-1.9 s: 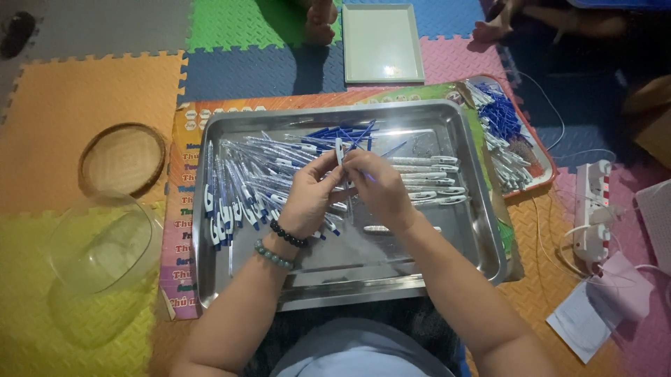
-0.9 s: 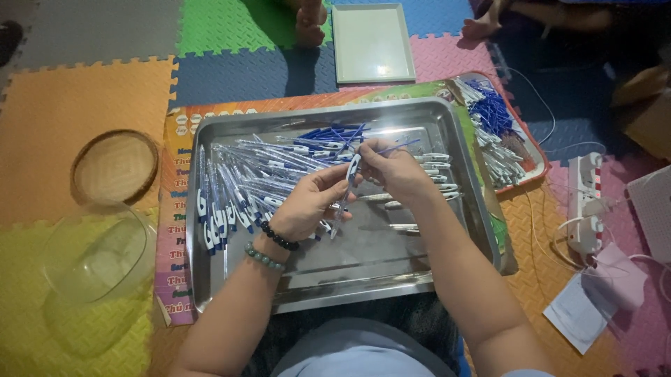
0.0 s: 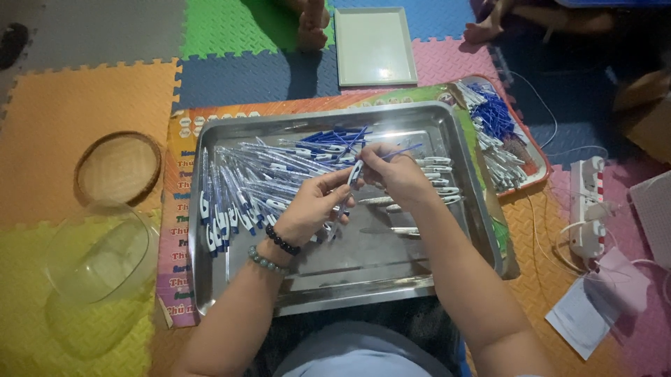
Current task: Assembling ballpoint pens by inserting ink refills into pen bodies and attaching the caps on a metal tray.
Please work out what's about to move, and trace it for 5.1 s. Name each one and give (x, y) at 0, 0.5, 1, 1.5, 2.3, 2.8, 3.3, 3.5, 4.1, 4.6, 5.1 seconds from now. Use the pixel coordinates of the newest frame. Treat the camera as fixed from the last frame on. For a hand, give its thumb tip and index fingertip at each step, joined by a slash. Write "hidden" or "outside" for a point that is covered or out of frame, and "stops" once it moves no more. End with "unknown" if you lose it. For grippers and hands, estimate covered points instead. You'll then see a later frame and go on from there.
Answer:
clear pen body with white clip: (348, 191) (350, 189) (346, 192) (348, 191) (345, 197) (337, 200) (327, 195) (330, 199) (328, 178) (318, 174) (317, 193)
thin blue plastic rod: (398, 152) (400, 153) (394, 154) (397, 153) (417, 143) (384, 154) (384, 141) (387, 150) (389, 151) (387, 152) (397, 121)
left hand: (350, 189)/(355, 167) (351, 187)/(356, 166) (354, 197)/(353, 169) (355, 197)/(357, 172) (352, 204)/(351, 167) (344, 177)/(345, 167) (336, 170)/(340, 162) (338, 175)/(342, 166) (327, 164)/(342, 160) (322, 160)/(337, 160) (329, 167)/(337, 161)
right hand: (361, 146)/(359, 158) (365, 141)/(358, 149) (358, 147)/(355, 157) (362, 148)/(360, 157) (382, 132)/(380, 136) (351, 154)/(342, 156) (371, 136)/(370, 130) (362, 151)/(355, 143) (359, 148)/(357, 150) (349, 161)/(345, 159) (380, 143)/(382, 138)

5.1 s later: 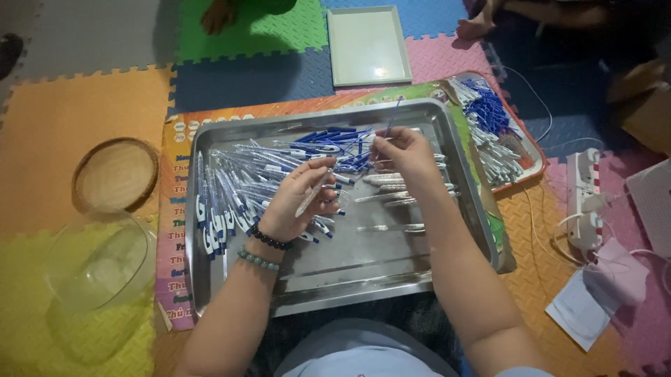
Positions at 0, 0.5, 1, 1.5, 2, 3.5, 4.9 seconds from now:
clear pen body with white clip: (313, 193) (330, 190) (335, 193) (382, 231) hidden hidden hidden
thin blue plastic rod: (392, 118) (421, 109) (395, 132) (439, 91) (431, 96) (390, 148) (392, 147)
left hand: (324, 166)/(333, 160) (330, 174)/(325, 153) (338, 183)/(336, 161) (382, 238)/(393, 230) (403, 208)/(410, 209) (316, 173)/(310, 152) (318, 179)/(322, 164)
right hand: (375, 141)/(378, 136) (403, 125)/(409, 122) (374, 138)/(383, 132) (418, 115)/(425, 115) (416, 116)/(422, 119) (381, 170)/(377, 166) (387, 174)/(383, 168)

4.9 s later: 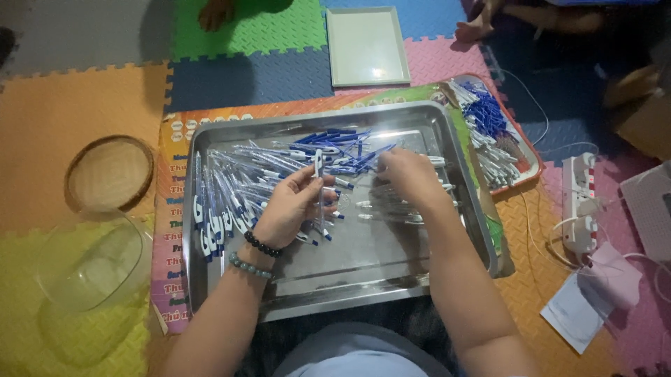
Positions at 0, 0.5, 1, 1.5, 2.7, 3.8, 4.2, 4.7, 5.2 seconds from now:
thin blue plastic rod: (392, 150) (404, 114) (366, 156) (365, 156) (367, 158) (367, 161) (372, 152) (373, 150) (386, 142)
clear pen body with white clip: (320, 186) (324, 186) (327, 183) (325, 182) (327, 183) (325, 183) (332, 191) (339, 202) (340, 205)
left hand: (319, 181)/(322, 166) (327, 189)/(328, 168) (329, 186)/(331, 165) (327, 185)/(329, 164) (327, 183)/(330, 165) (328, 183)/(327, 166) (331, 189)/(336, 172) (339, 200)/(347, 182) (338, 207)/(348, 190)
right hand: (387, 176)/(383, 171) (379, 135)/(379, 139) (332, 174)/(337, 165) (333, 173)/(339, 167) (336, 172)/(343, 164) (326, 175)/(330, 172) (356, 163)/(351, 149) (350, 157)/(351, 164) (367, 140)/(357, 146)

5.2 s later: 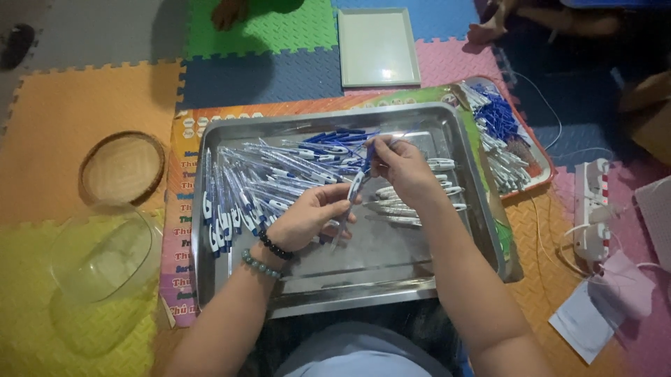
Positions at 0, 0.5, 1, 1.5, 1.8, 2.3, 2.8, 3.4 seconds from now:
thin blue plastic rod: (396, 141) (397, 140) (385, 156) (387, 157) (388, 153) (384, 151) (388, 157) (440, 116)
clear pen body with white clip: (348, 204) (341, 209) (323, 187) (314, 197) (311, 197) (314, 208) (317, 205) (346, 206)
left hand: (347, 205)/(357, 189) (344, 204)/(347, 173) (327, 175)/(340, 169) (322, 175)/(330, 172) (320, 175)/(330, 168) (322, 186)/(337, 170) (324, 184)/(334, 168) (354, 212)/(357, 194)
right hand: (376, 139)/(367, 145) (373, 136)/(378, 129) (343, 163)/(337, 171) (353, 157)/(345, 161) (370, 142)/(363, 151) (361, 136)/(376, 137) (344, 163)/(340, 166) (427, 122)/(434, 116)

